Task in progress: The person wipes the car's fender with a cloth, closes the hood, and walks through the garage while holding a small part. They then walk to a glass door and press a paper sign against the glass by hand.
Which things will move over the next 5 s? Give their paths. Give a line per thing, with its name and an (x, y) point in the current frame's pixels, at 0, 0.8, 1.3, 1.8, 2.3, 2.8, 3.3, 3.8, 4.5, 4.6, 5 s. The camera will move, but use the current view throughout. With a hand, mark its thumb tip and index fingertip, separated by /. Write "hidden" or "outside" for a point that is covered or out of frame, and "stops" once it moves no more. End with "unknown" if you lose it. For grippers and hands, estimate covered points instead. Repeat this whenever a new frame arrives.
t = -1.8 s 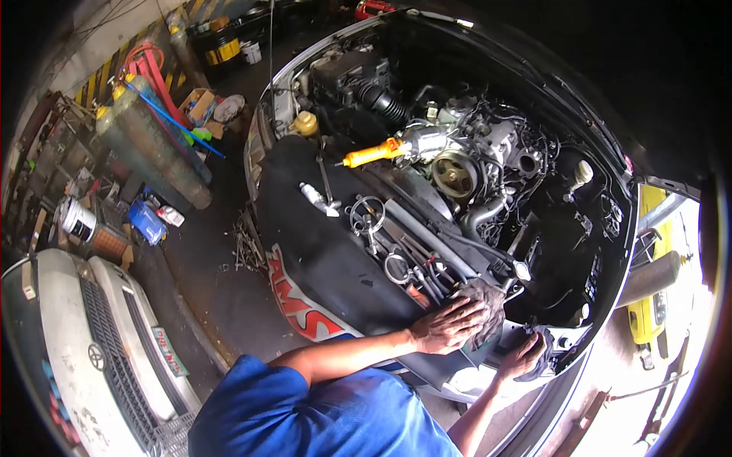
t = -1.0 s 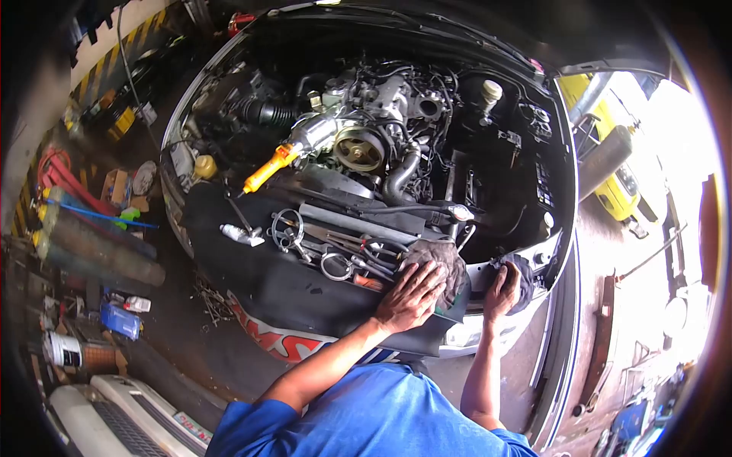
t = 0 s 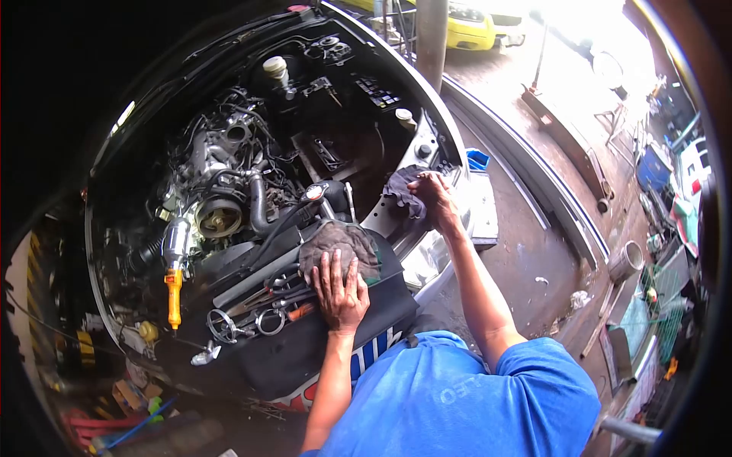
dark purple cloth: (405, 191) (429, 206) (439, 196) (433, 191) (420, 163) (396, 173) (378, 33) (374, 28) hidden hidden hidden
left hand: (357, 276)/(356, 258) (366, 272)/(364, 255) (439, 174)/(418, 157) (425, 168)/(406, 166) (402, 145)/(389, 144) (377, 151)/(371, 175) (383, 31)/(358, 17) (378, 27)/(357, 18) (376, 31)/(354, 26) stops
right hand: (433, 175)/(422, 175) (506, 334)/(502, 337) (538, 288)/(534, 290) (544, 245)/(539, 246) (514, 137)/(513, 140) (481, 78)/(481, 81) (421, 34)/(420, 37) (327, 5)/(325, 3) (332, 16)/(324, 12) stops

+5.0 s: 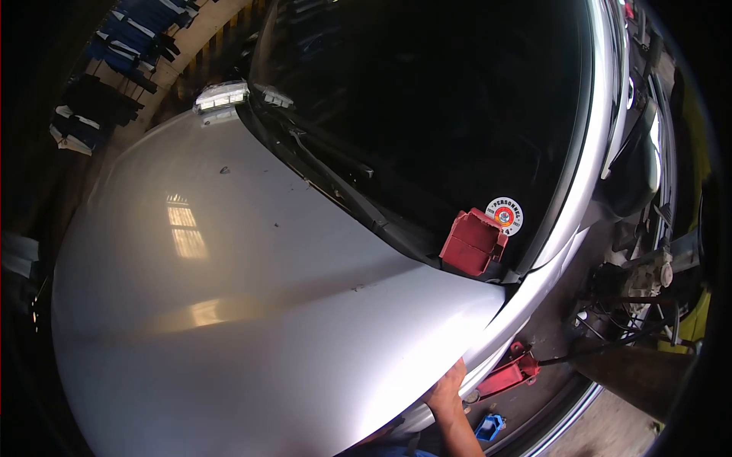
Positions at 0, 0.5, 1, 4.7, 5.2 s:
dark purple cloth: hidden (372, 430) (309, 454) hidden hidden
left hand: (391, 427)/(391, 404) (384, 432)/(376, 412) (314, 450)/(293, 437) (242, 426)/(243, 423) unknown
right hand: (410, 371)/(421, 353) (410, 360)/(418, 352) (406, 359)/(417, 344) (186, 388)/(189, 384) unknown

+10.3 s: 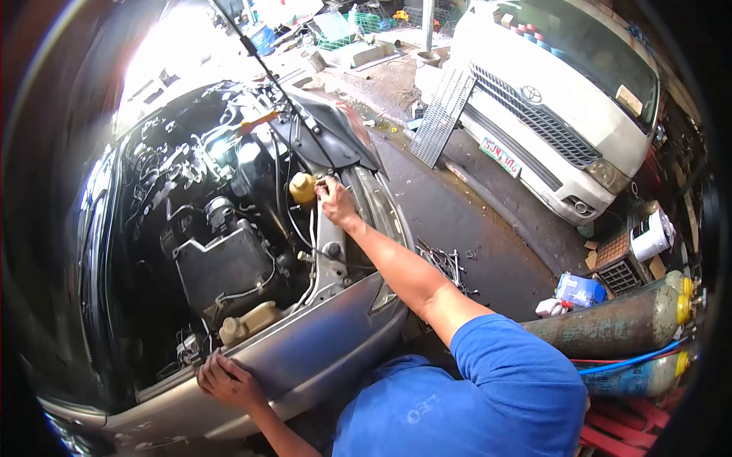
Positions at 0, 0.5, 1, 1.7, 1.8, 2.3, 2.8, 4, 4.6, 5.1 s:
small metal part: hidden hidden (177, 353) (261, 404) (264, 415) outside outside (302, 441) outside outside
left hand: (219, 359)/(215, 354) (179, 351)/(177, 348) (177, 354)/(177, 355) (268, 415)/(255, 405) (269, 423)/(257, 414) outside outside (299, 443)/(297, 437) outside outside
right hand: (317, 188)/(319, 186) (314, 189)/(315, 187) (319, 185)/(320, 181) (258, 396)/(250, 390) (264, 413)/(254, 407) outside outside (313, 423)/(310, 417) (320, 425)/(318, 422) (318, 450)/(315, 447)

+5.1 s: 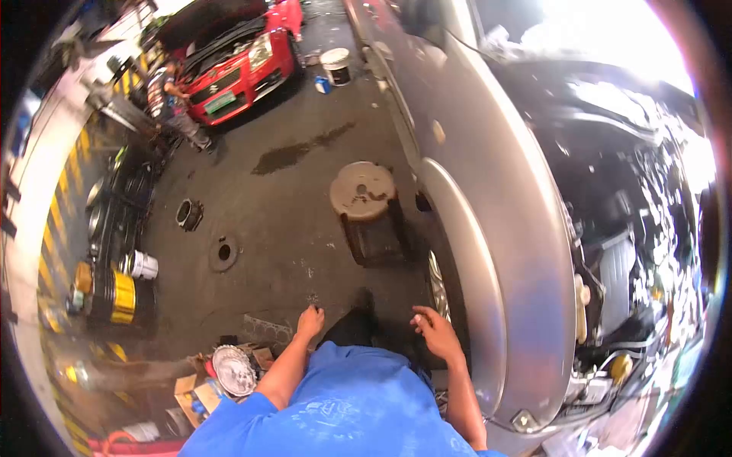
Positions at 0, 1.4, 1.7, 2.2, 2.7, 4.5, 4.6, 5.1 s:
small metal part: (319, 312) (236, 176) (239, 86) (261, 28) (287, 15) outside outside outside
left hand: (322, 309)/(315, 312) (234, 169)/(236, 174) (238, 84)/(241, 86) (260, 27)/(263, 29) (286, 14)/(288, 15) outside outside outside
right hand: (418, 318)/(416, 309) (304, 136)/(311, 139) (274, 61)/(275, 64) (319, 76)/(318, 82) (326, 45)/(326, 47) (350, 5)/(352, 5) outside/(352, 0) outside

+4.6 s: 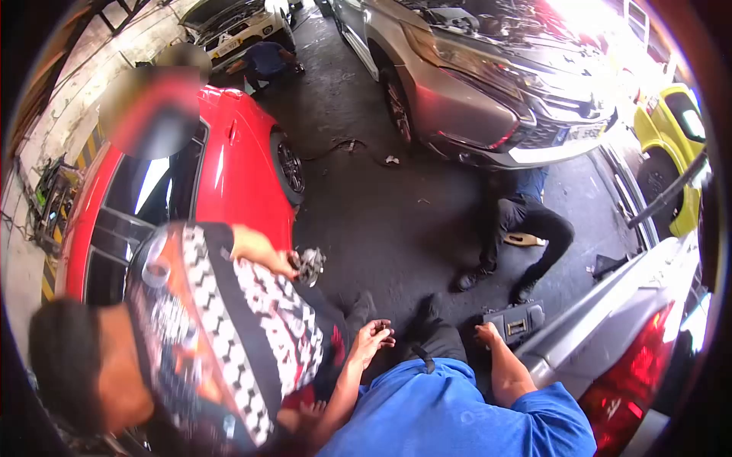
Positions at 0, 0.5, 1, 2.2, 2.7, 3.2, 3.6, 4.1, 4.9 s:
small metal part: (387, 330) (422, 200) (437, 145) (463, 157) (470, 166) (472, 167) (473, 167) (477, 166) (476, 181)
left hand: (388, 329)/(389, 323) (426, 199)/(426, 199) (443, 145)/(445, 147) (464, 160)/(462, 158) (470, 165)/(468, 170) (470, 165)/(468, 164) (472, 163)/(471, 170) (478, 163)/(478, 163) (478, 181)/(477, 184)
right hand: (476, 335)/(478, 338) (478, 229)/(476, 235) (487, 245)/(488, 248) (467, 155)/(466, 159) (474, 163)/(472, 167) (476, 167)/(474, 169) (479, 164)/(476, 167) (483, 169)/(478, 171) (502, 212)/(498, 210)

